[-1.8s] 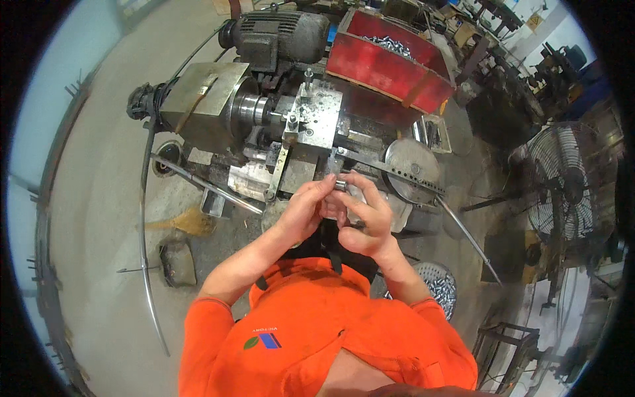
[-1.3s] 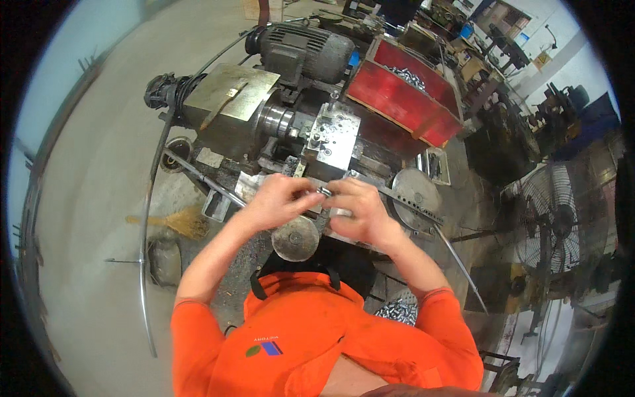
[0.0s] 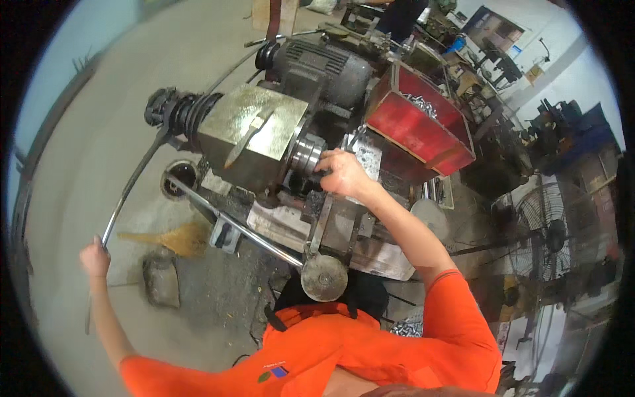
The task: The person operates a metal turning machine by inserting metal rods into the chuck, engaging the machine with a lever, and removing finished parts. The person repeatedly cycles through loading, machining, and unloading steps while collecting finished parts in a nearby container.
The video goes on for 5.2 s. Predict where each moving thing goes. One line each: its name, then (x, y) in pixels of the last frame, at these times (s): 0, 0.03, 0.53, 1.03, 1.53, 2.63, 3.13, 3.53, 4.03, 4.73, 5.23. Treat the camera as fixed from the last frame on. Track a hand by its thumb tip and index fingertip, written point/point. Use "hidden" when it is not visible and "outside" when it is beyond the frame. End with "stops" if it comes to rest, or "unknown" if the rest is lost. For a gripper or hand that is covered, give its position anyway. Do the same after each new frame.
long steel chuck lever: (113, 220) (113, 216) (127, 227) (127, 227) (127, 227) (127, 227) (127, 227) (127, 227) (127, 227) (114, 214) (160, 234)
steel feed lever on large disc: (469, 288) (469, 288) (469, 288) (460, 287) (422, 314) (464, 287) (466, 287) (470, 292) stops
sliding steel tool block: (364, 159) (364, 159) (364, 159) (340, 167) (345, 167) (358, 171) stops
left hand: (105, 249)/(102, 244) (102, 246)/(99, 240) (202, 229)/(193, 223) (204, 223)/(199, 217) (198, 186)/(197, 191) (198, 186)/(199, 194) (228, 231)/(215, 235) (222, 241)/(213, 236) (124, 220)/(117, 212) (114, 219)/(107, 230) (160, 252)/(149, 257)
right hand: (328, 182)/(322, 171) (327, 182)/(321, 170) (397, 217)/(395, 198) (458, 292)/(463, 282) (416, 334)/(417, 328) (459, 291)/(474, 279) (444, 295)/(462, 281) (454, 271)/(461, 259) (348, 164)/(341, 149) (318, 167)/(319, 162) (316, 170)/(318, 162)

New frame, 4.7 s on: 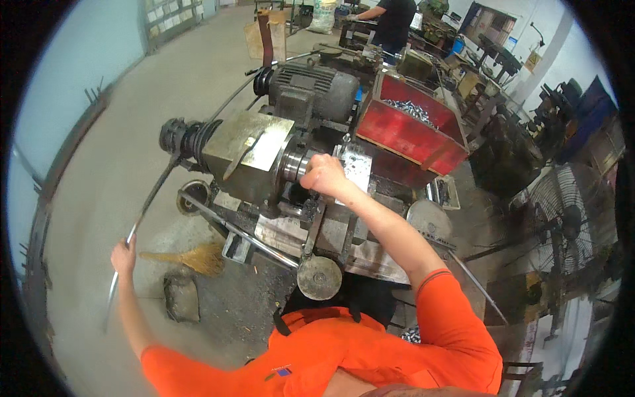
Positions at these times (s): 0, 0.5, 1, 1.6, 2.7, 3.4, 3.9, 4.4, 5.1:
small shiny metal cylinder: hidden hidden hidden hidden hidden (453, 301) (365, 195) hidden hidden
long steel chuck lever: (133, 230) (173, 244) (179, 240) (214, 228) (282, 241) (282, 241) (194, 253) (175, 259) (169, 255)
left hand: (134, 237)/(127, 246) (175, 265)/(166, 269) (178, 252)/(178, 249) (172, 246)/(175, 243) (163, 242)/(165, 240) (173, 239)/(176, 241) (176, 265)/(164, 263) (177, 282)/(167, 281) (173, 281)/(165, 282)
right hand: (310, 178)/(311, 174) (309, 181)/(311, 175) (416, 170)/(417, 148) (422, 334)/(423, 337) (420, 318)/(421, 320) (446, 310)/(448, 305) (375, 223)/(368, 206) (316, 179)/(315, 176) (311, 179)/(314, 175)

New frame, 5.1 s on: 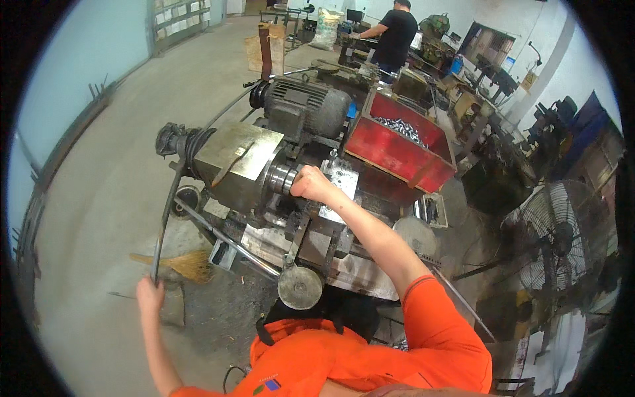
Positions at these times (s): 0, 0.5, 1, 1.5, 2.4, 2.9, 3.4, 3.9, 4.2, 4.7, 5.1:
long steel chuck lever: (159, 253) (129, 228) (133, 242) (133, 242) (133, 242) (133, 242) (133, 242) (133, 242) (133, 242) (132, 236) (145, 252)
steel feed lever on large disc: (468, 306) (468, 306) (468, 306) (463, 304) (407, 326) (462, 306) stops
left hand: (161, 280)/(153, 281) (112, 254)/(111, 252) (215, 255)/(208, 249) (203, 242)/(200, 237) (206, 214)/(206, 219) (209, 214)/(210, 221) (224, 255)/(213, 253) (222, 261)/(212, 252) (184, 237)/(178, 227) (136, 244)/(129, 247) (151, 255)/(145, 256)
right hand: (302, 191)/(305, 188) (302, 192)/(303, 189) (405, 253)/(405, 242) (458, 312)/(466, 305) (393, 350)/(394, 344) (460, 312)/(473, 299) (415, 329)/(423, 318) (426, 284)/(428, 271) (345, 212)/(339, 196) (303, 199)/(303, 195) (304, 197)/(305, 190)

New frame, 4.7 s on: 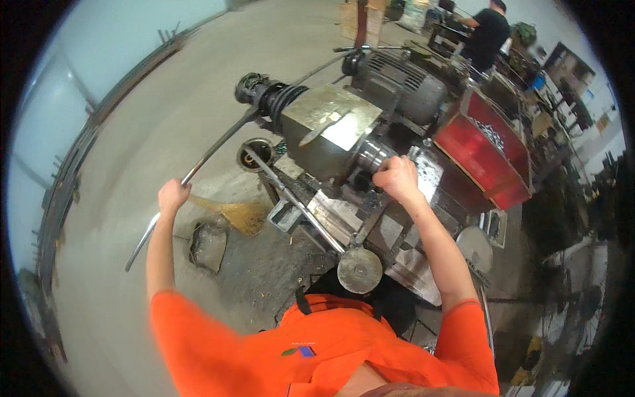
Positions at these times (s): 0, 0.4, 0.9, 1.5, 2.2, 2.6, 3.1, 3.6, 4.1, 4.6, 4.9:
small shiny metal cylinder: hidden hidden hidden hidden hidden (442, 337) (387, 267) (384, 263) (380, 268) (384, 167) (382, 166)
long steel chuck lever: (189, 179) (200, 198) (223, 192) (278, 182) (278, 182) (278, 182) (278, 182) (278, 182) (278, 182) (216, 201) (210, 201)
left hand: (190, 187)/(182, 189) (205, 201)/(198, 201) (221, 205)/(219, 203) (210, 186)/(211, 182) (211, 186)/(214, 182) (222, 191)/(216, 174) (383, 251)/(387, 256) (385, 255)/(389, 260) (381, 266)/(372, 267) (209, 212)/(207, 194) (211, 227)/(201, 217)
right hand: (382, 179)/(382, 174) (383, 177)/(385, 171) (448, 167)/(453, 156) (460, 330)/(464, 323) (420, 345)/(419, 346) (438, 340)/(439, 337) (393, 303)/(394, 297) (381, 298)/(387, 291) (379, 296)/(384, 287) (391, 187)/(392, 178) (382, 180)/(378, 171)

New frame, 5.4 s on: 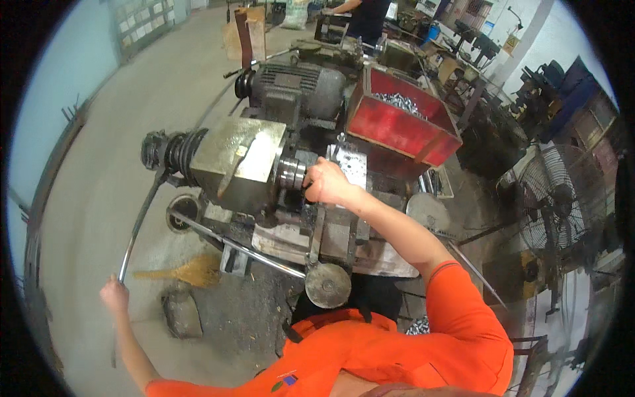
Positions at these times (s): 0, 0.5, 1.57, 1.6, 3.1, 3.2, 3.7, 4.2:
long steel chuck lever: (127, 258) (133, 275) stops
steel feed lever on large disc: (479, 275) (479, 275) (439, 307) (438, 309) (489, 266) stops
left hand: (121, 283)/(119, 281) (176, 255)/(170, 250) (201, 221)/(202, 227) (201, 222)/(203, 226) (231, 257)/(220, 260) (231, 259)/(221, 260) (224, 271)/(218, 265) (133, 282)/(127, 282)
right hand: (315, 190)/(310, 187) (387, 220)/(380, 201) (431, 329)/(431, 323) (427, 330)/(426, 324) (428, 302)/(435, 289) (423, 301)/(427, 289) (414, 228)/(410, 212) (311, 187)/(309, 183)

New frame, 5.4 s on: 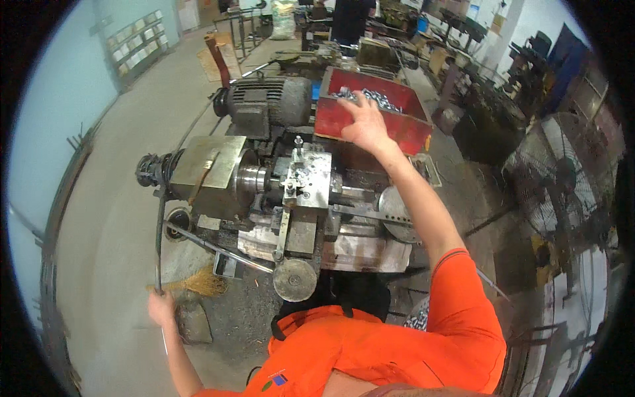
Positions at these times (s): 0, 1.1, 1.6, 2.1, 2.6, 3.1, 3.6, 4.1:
small shiny metal cylinder: hidden hidden hidden hidden hidden (406, 269) (336, 248) (282, 194)
long steel chuck lever: (158, 268) (160, 294) stops
right hand: (347, 130)/(341, 105) (425, 320)/(426, 314) (424, 322)/(428, 318) (421, 319)/(427, 315) (421, 310)/(425, 310) (406, 287)/(403, 276) (344, 274)/(334, 259) (300, 218)/(291, 205)

